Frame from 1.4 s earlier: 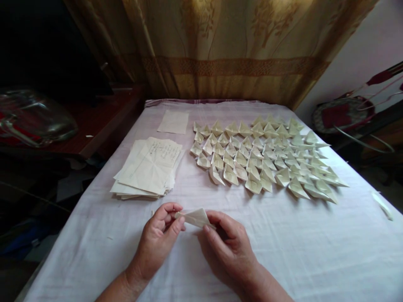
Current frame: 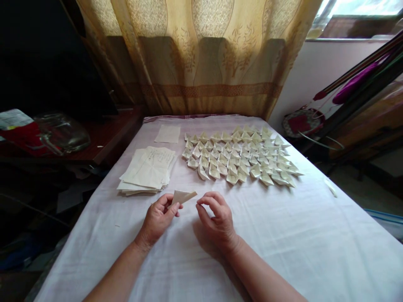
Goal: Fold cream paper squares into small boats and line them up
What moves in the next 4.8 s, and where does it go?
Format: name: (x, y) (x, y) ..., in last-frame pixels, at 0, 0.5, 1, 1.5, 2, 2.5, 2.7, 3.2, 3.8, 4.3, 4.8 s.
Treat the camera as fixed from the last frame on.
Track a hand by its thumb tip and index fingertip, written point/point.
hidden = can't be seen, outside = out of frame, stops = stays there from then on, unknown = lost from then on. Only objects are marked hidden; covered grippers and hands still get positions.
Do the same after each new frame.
folded cream paper: (183, 197) (186, 202) (187, 204) (186, 202) (189, 197) (187, 201) (188, 202) (187, 208) (189, 212) stops
left hand: (180, 204)/(180, 203) (183, 210)/(184, 208) (182, 210)/(185, 209) (178, 205)/(175, 196) (172, 203)/(176, 195) (173, 203)/(176, 198) (173, 203)/(177, 203) (175, 210)/(177, 213) (178, 216)/(177, 219) (176, 216)/(178, 219) (178, 214)/(178, 216)
right hand: (201, 203)/(197, 205) (200, 203)/(196, 199) (200, 204)/(197, 203) (199, 206)/(197, 206) (200, 204)/(199, 206) (199, 207)/(198, 210) (199, 206)/(198, 208) (199, 209)/(197, 212) (200, 213)/(197, 214) (201, 214)/(199, 214) (200, 211)/(199, 215)

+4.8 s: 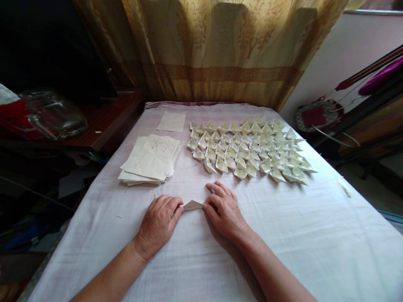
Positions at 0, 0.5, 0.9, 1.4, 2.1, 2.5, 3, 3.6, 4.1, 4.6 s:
folded cream paper: (193, 206) (195, 208) (195, 206) (191, 203) (191, 203) (194, 202) (194, 202) (198, 215) (196, 220) (193, 220)
left hand: (182, 207)/(183, 208) (188, 215)/(194, 212) (188, 210)/(189, 210) (185, 205)/(187, 197) (179, 211)/(187, 208) (187, 208)/(185, 210) (184, 204)/(185, 209) (196, 211)/(195, 214) (199, 210)/(197, 210) (198, 209)/(194, 209)

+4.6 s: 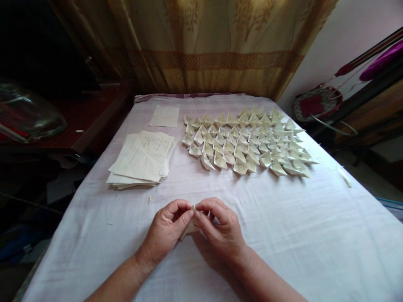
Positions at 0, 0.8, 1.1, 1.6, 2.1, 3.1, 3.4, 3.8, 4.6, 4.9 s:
folded cream paper: (191, 225) (190, 226) (190, 231) (200, 220) (196, 200) (195, 210) (198, 209) (201, 209) stops
left hand: (196, 212)/(192, 212) (196, 208)/(191, 212) (195, 209)/(190, 213) (189, 210)/(190, 203) (181, 203)/(183, 201) (189, 219)/(196, 209) (195, 215)/(194, 213) (193, 214)/(192, 215) (201, 205)/(189, 210) (201, 205)/(189, 210)
right hand: (198, 211)/(195, 215) (195, 214)/(194, 219) (196, 214)/(197, 223) (198, 211)/(200, 207) (205, 204)/(205, 190) (204, 209)/(197, 211) (209, 213)/(199, 210) (216, 211)/(206, 208) (213, 209)/(209, 212) (213, 210)/(208, 212)

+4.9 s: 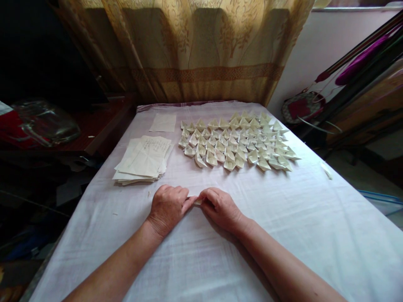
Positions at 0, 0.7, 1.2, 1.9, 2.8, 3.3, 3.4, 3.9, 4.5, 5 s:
folded cream paper: (196, 200) (190, 204) (190, 206) (186, 206) (186, 199) (189, 195) (188, 193) (186, 191) stops
left hand: (194, 197)/(184, 201) (191, 209)/(189, 199) (182, 210)/(190, 203) (178, 197)/(181, 194) (174, 196)/(176, 195) (177, 198)/(178, 195) (179, 198)/(178, 195) (175, 197)/(177, 191) (179, 197)/(174, 192) (176, 193)/(172, 194)
right hand: (205, 201)/(200, 202) (198, 203)/(196, 206) (200, 204)/(197, 207) (201, 203)/(201, 207) (202, 197)/(198, 200) (202, 195)/(201, 199) (203, 194)/(201, 197) (202, 194)/(197, 195) (196, 195)/(191, 197) (193, 192)/(191, 193)

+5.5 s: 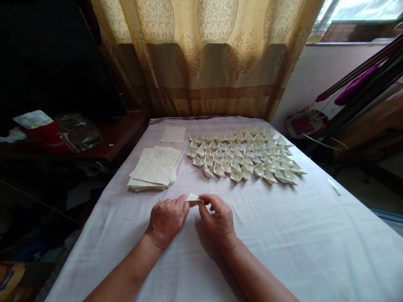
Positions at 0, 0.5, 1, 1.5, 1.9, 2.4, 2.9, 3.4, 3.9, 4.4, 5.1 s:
folded cream paper: (193, 200) (189, 200) (187, 197) (192, 204) (195, 211) (193, 213) (193, 213) (194, 213) (195, 211) (195, 213) (189, 206)
left hand: (184, 202)/(184, 198) (183, 200)/(189, 201) (189, 199)/(190, 208) (191, 201)/(194, 210) (192, 208)/(195, 205) (192, 209)/(195, 208) (194, 208)/(196, 210) (193, 206)/(196, 211) (187, 207)/(191, 207) (188, 208)/(191, 210) (184, 198)/(183, 204)
right hand: (204, 203)/(199, 200) (200, 204)/(190, 203) (194, 208)/(184, 204) (205, 200)/(199, 195) (200, 203)/(198, 206) (198, 205)/(196, 209) (198, 205)/(196, 210) (198, 201)/(197, 209) (199, 200)/(199, 206) (199, 202)/(198, 208) (195, 205)/(193, 202)

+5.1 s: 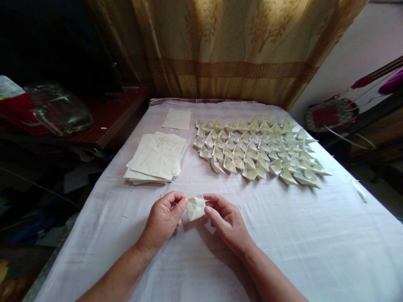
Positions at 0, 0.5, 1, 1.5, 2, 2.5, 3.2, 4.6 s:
folded cream paper: (196, 207) (196, 206) (194, 207) (190, 203) (195, 199) (194, 199) (195, 197) (197, 205)
left hand: (191, 199)/(187, 204) (192, 198)/(188, 201) (200, 210)/(192, 212) (196, 205)/(189, 209) (190, 207)/(189, 192) (189, 206)/(194, 203) (187, 205)/(196, 195) (187, 222)/(198, 209)
right hand: (203, 207)/(200, 202) (203, 207)/(206, 219) (199, 199)/(199, 203) (197, 199)/(196, 201) (205, 198)/(204, 200) (200, 197)/(199, 200) (196, 217)/(191, 212) (203, 226)/(194, 215)

